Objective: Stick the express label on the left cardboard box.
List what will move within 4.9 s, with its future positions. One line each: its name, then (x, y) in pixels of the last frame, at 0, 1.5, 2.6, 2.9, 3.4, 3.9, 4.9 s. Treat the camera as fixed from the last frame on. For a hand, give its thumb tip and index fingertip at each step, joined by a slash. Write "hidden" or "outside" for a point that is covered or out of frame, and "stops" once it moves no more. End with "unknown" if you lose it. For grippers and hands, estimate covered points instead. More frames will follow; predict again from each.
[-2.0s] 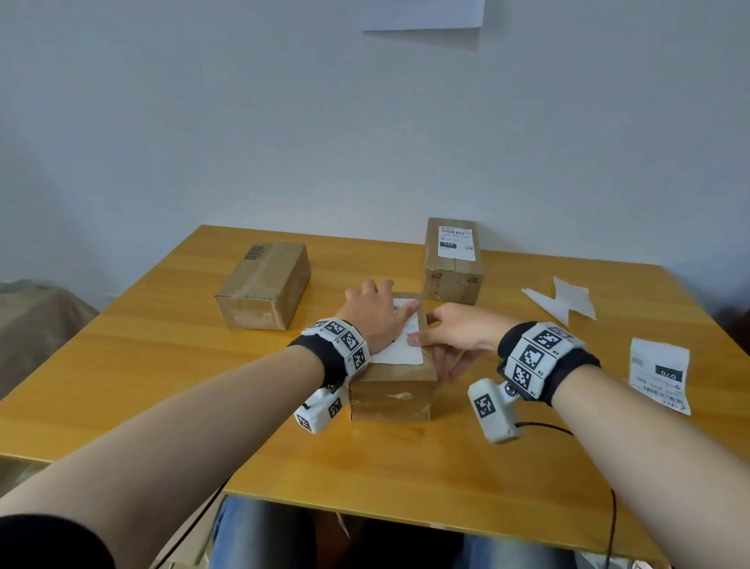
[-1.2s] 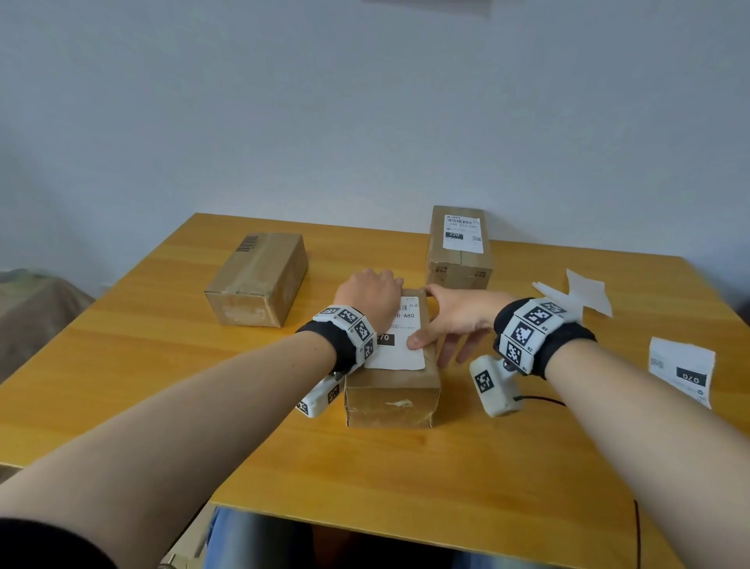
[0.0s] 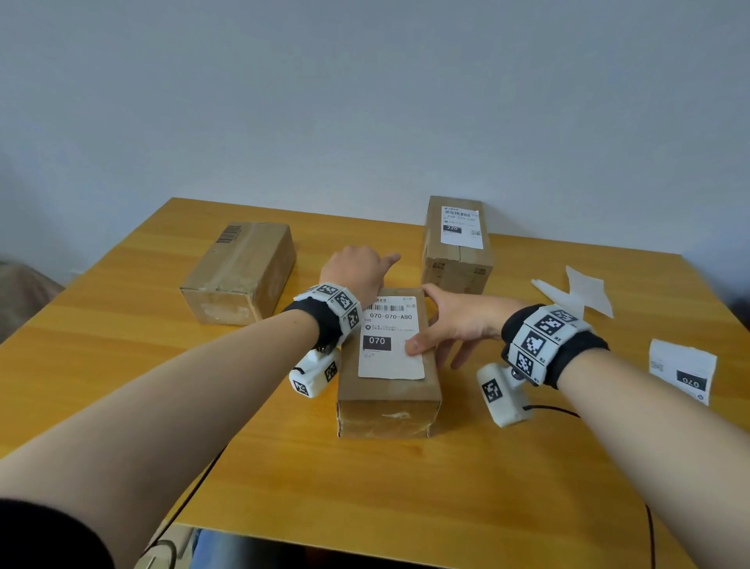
cardboard box with torn patch: (389, 367) (403, 327) (394, 364) stops
left hand: (383, 265)/(387, 273) (358, 306)/(400, 315) (419, 301)/(388, 269) (410, 295)/(376, 281) (416, 297)/(382, 280) (423, 293)/(378, 283) (374, 268)/(391, 260)
right hand: (406, 357)/(405, 301) (433, 319)/(454, 292) (397, 372)/(431, 382) (398, 372)/(425, 376) (396, 372)/(421, 379) (398, 371)/(420, 373) (399, 375)/(414, 368)

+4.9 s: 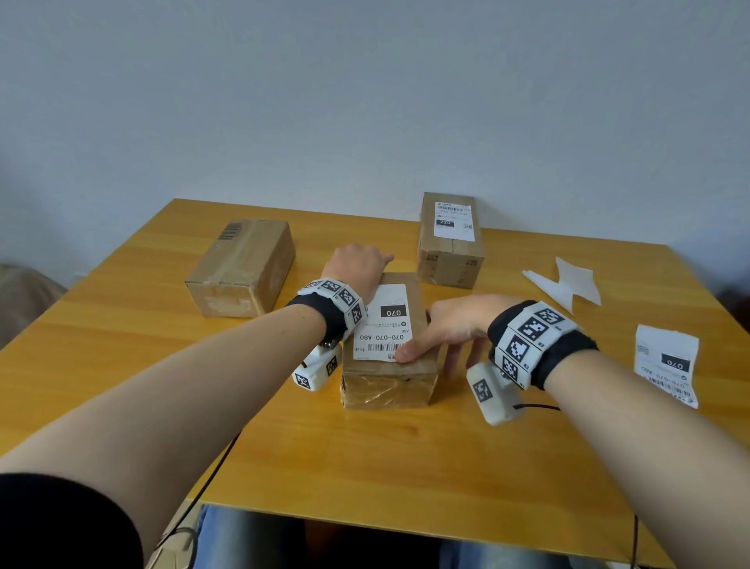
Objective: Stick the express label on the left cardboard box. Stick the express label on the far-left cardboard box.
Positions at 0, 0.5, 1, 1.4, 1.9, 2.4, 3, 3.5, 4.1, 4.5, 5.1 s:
cardboard box with torn patch: (389, 345) (384, 341) (378, 368) (372, 371) (349, 328) (369, 256) (428, 214) stops
taped cardboard box with printed barcode: (241, 267) (241, 267) (241, 267) (241, 267) (241, 267) (241, 267) (241, 267) (241, 267) (259, 269) (370, 321) (425, 326)
white express label: (666, 365) (666, 365) (666, 365) (666, 365) (666, 365) (666, 365) (666, 365) (666, 365) (666, 365) (666, 365) (645, 338)
left hand: (370, 261)/(387, 253) (373, 254)/(374, 262) (364, 269)/(363, 272) (357, 284)/(329, 290) (318, 296)/(315, 302) (348, 256)/(339, 272) (397, 223)/(382, 235) (389, 219)/(372, 236) (309, 276)/(286, 258) (418, 314)/(391, 299) (464, 320)/(446, 285)
right hand: (394, 358)/(409, 352) (400, 357)/(408, 348) (401, 372)/(402, 341) (437, 303)/(458, 316) (408, 275)/(416, 259) (473, 307)/(480, 314) (476, 327)/(497, 302) (476, 327)/(496, 298) (483, 334)/(501, 340) (520, 338)/(536, 348) (606, 363)/(622, 369)

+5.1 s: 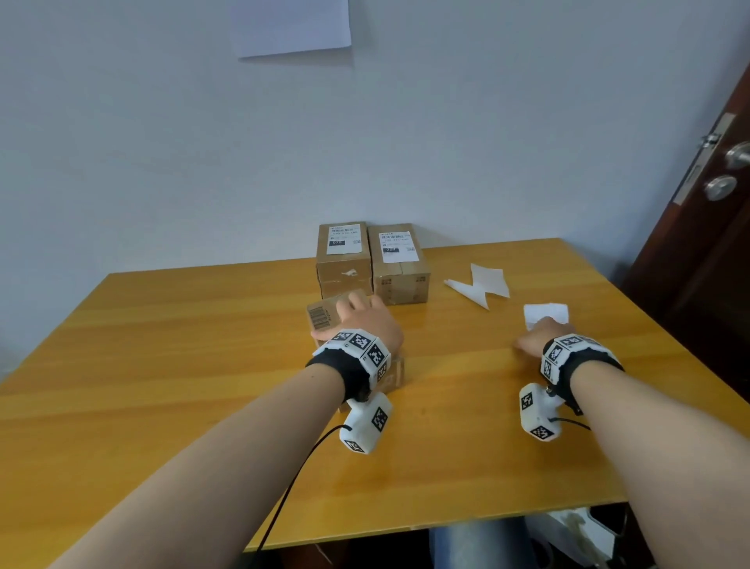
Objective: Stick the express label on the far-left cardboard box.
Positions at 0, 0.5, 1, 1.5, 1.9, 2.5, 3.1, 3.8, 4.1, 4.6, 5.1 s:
taped cardboard box with printed barcode: (355, 345) (342, 347) (333, 351) stops
white express label: (546, 318) (431, 343) (396, 326) (352, 260) (327, 270) (328, 261) (332, 270) (324, 265) (320, 258) (322, 258) (314, 263)
white label backing paper: hidden hidden hidden hidden hidden hidden hidden (277, 272) (284, 265) (312, 263) (342, 268)
left hand: (389, 333)/(371, 306) (368, 341)/(362, 311) (361, 320)/(356, 310) (358, 262)/(349, 255) (326, 253)/(330, 249) (332, 256)/(340, 250) (323, 251)/(329, 255) (305, 257)/(313, 261) (299, 257)/(309, 264) (288, 254)/(301, 262) (283, 261)/(284, 267)
right hand: (520, 346)/(534, 348) (436, 372)/(430, 347) (410, 310)/(405, 279) (347, 245)/(343, 219) (325, 258)/(326, 252) (325, 251)/(328, 255) (332, 251)/(328, 252) (342, 251)/(339, 251) (354, 246)/(351, 246) (378, 243)/(375, 244) (403, 254)/(401, 255)

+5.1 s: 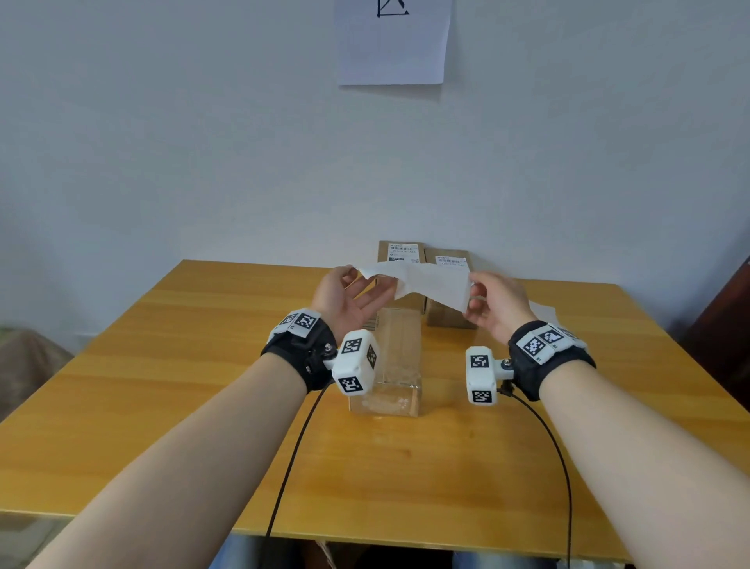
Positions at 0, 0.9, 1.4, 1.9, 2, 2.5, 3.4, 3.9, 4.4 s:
white express label: (383, 276) (384, 284) (393, 292) (378, 286) (378, 296) (386, 295) (391, 326) (392, 336) (392, 336)
white label backing paper: (441, 284) (527, 304) (523, 328) stops
left hand: (359, 270)/(360, 275) (366, 275)/(367, 280) (372, 283)/(375, 286) (366, 276)/(368, 283) (364, 268)/(367, 281) (363, 307)/(357, 310) (366, 343)/(355, 360) (371, 353)/(361, 368) (373, 352)/(356, 364)
right hand: (469, 278)/(466, 279) (542, 296)/(537, 295) (494, 275)/(491, 270) (378, 303)/(388, 289) (385, 284)/(389, 284) (405, 270)/(404, 268) (410, 299)/(411, 301) (406, 310)/(408, 313) (404, 315)/(408, 319)

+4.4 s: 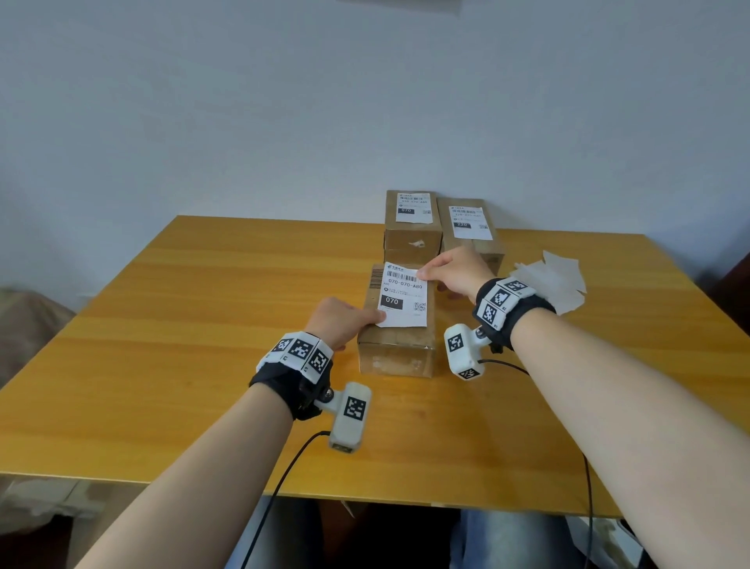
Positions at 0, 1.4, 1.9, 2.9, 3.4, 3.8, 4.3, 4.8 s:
taped cardboard box with printed barcode: (397, 321) (397, 321) (399, 338) (397, 337) (396, 334) (395, 329) (394, 333) (386, 361)
white express label: (403, 294) (402, 310) (399, 316) (402, 321) (402, 319) (403, 318) (401, 319) (402, 339)
left hand: (384, 311)/(366, 324) (389, 315)/(367, 329) (388, 316)/(370, 332) (386, 322)/(367, 336) (385, 327)/(368, 336) (385, 328)/(365, 334) (383, 321)/(367, 335) (346, 309)/(347, 332)
right hand: (416, 271)/(420, 275) (416, 282)/(426, 277) (382, 283)/(390, 269) (382, 272)/(403, 291) (389, 256)/(413, 285) (389, 245)/(407, 279) (394, 243)/(407, 279) (383, 307)/(386, 263)

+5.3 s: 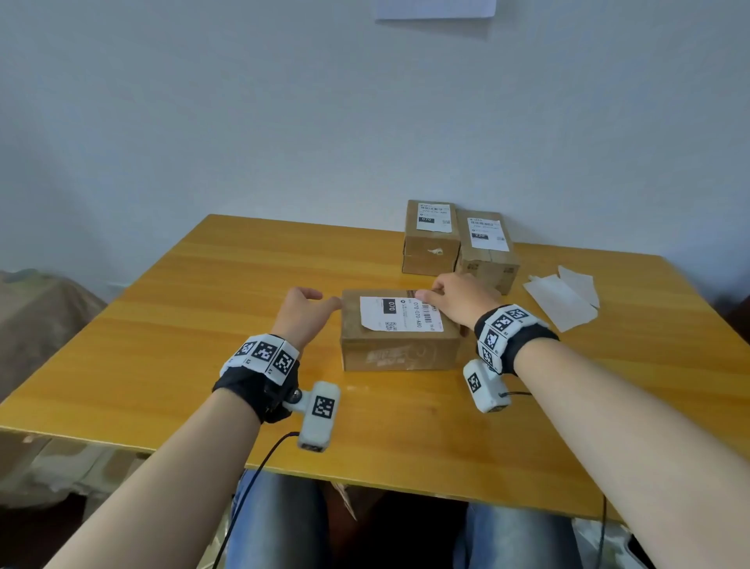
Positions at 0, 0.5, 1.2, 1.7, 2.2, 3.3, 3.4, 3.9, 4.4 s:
taped cardboard box with printed barcode: (401, 330) (400, 330) (412, 337) (415, 338) (417, 338) (417, 332) (417, 333) (402, 341) (395, 322)
white express label: (401, 314) (397, 312) (412, 317) (414, 320) (415, 322) (416, 318) (416, 319) (404, 323) (392, 300)
left hand: (340, 294)/(320, 296) (378, 319)/(338, 289) (400, 326)/(383, 325) (409, 318)/(391, 333) (410, 317)/(389, 335) (407, 319)/(384, 329) (407, 318)/(385, 329) (376, 300)/(361, 319) (348, 289)/(338, 286)
right hand: (415, 291)/(435, 301) (426, 306)/(450, 330) (399, 287)/(414, 270) (394, 290)/(416, 278) (403, 273)/(424, 294) (410, 244)/(434, 274) (412, 243)/(433, 277) (403, 294)/(400, 271) (417, 297)/(451, 319)

